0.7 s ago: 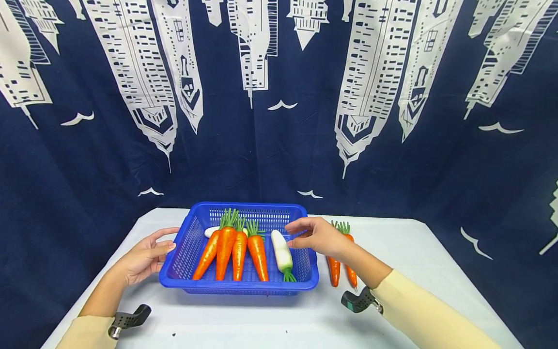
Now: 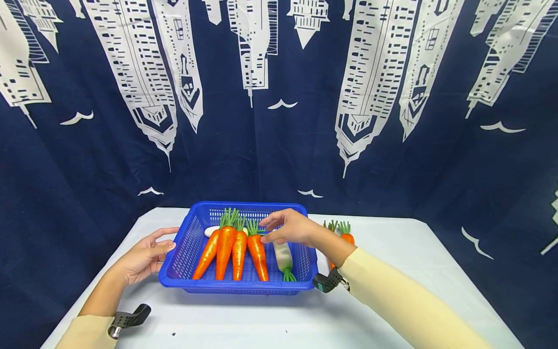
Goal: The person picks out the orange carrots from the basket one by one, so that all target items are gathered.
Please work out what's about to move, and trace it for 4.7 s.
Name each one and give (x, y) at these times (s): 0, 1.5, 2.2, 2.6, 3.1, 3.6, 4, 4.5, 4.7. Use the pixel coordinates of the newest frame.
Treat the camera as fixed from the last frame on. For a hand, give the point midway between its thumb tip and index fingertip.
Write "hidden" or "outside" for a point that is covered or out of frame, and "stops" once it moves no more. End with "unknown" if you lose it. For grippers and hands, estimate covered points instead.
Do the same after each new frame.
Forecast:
orange carrot with green top: (257, 253) (257, 253) (258, 253) (258, 253) (260, 252) (263, 249) (264, 244) (270, 236) (273, 234)
right hand: (267, 235) (259, 242) (257, 245) (258, 245) (259, 241) (263, 235) (267, 228) (272, 219) (276, 216)

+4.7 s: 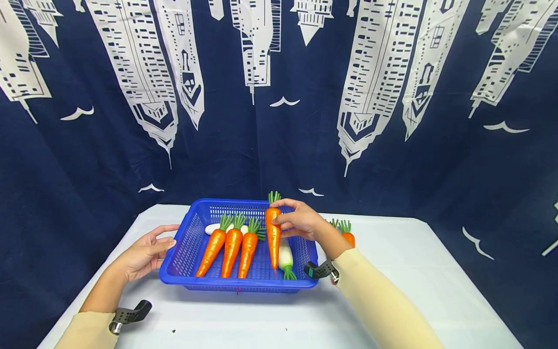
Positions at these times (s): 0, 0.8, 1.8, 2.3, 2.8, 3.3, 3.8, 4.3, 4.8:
orange carrot with green top: (274, 233) (293, 230) (317, 237) (327, 241) (335, 244) (346, 254) (359, 257) (365, 257) (367, 257)
right hand: (277, 215) (297, 211) (321, 216) (331, 220) (340, 224) (349, 234) (363, 238) (368, 240) (369, 239)

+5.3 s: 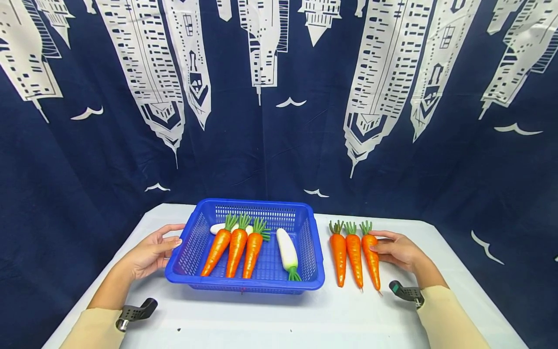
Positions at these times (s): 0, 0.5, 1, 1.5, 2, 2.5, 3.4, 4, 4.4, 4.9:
right hand: (373, 240) (373, 242) (372, 242) (374, 242) (376, 241) (378, 238) (355, 229) (334, 230) (318, 233) (300, 234)

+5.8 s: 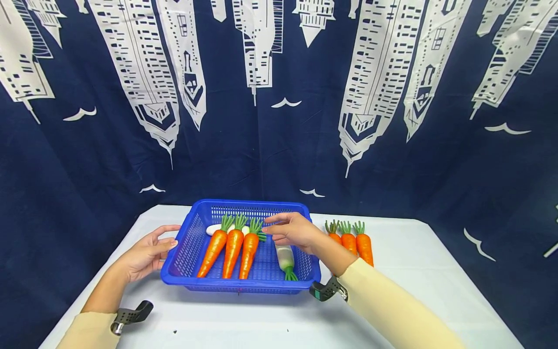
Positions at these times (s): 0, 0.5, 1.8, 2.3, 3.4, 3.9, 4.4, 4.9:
orange carrot with green top: (248, 251) (248, 251) (248, 252) (248, 252) (252, 247) (254, 243) (258, 239) (264, 236)
right hand: (270, 227) (258, 225) (251, 240) (251, 241) (255, 234) (258, 227) (261, 221) (268, 216)

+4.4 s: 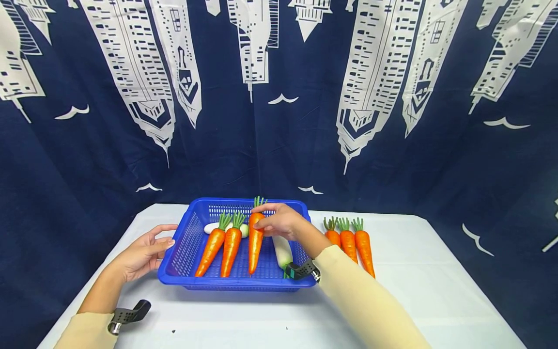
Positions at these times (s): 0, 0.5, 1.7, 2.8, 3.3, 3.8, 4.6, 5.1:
orange carrot with green top: (255, 238) (262, 234) (289, 231) (315, 237) (331, 243) (349, 245) (369, 243) (380, 242)
right hand: (259, 220) (265, 214) (292, 208) (319, 216) (336, 222) (353, 225) (375, 224) (385, 225)

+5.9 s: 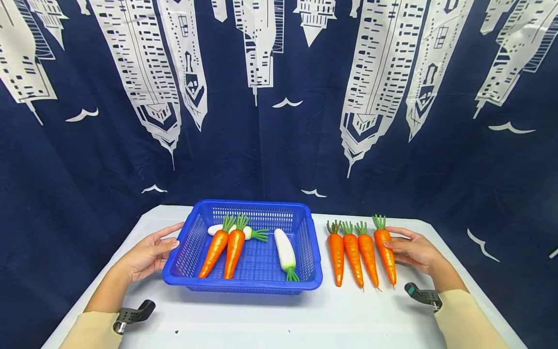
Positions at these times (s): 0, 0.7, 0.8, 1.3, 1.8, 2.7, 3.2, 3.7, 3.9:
right hand: (389, 236) (386, 242) (386, 242) (388, 242) (387, 242) (390, 240) (387, 235) (368, 230) (357, 228)

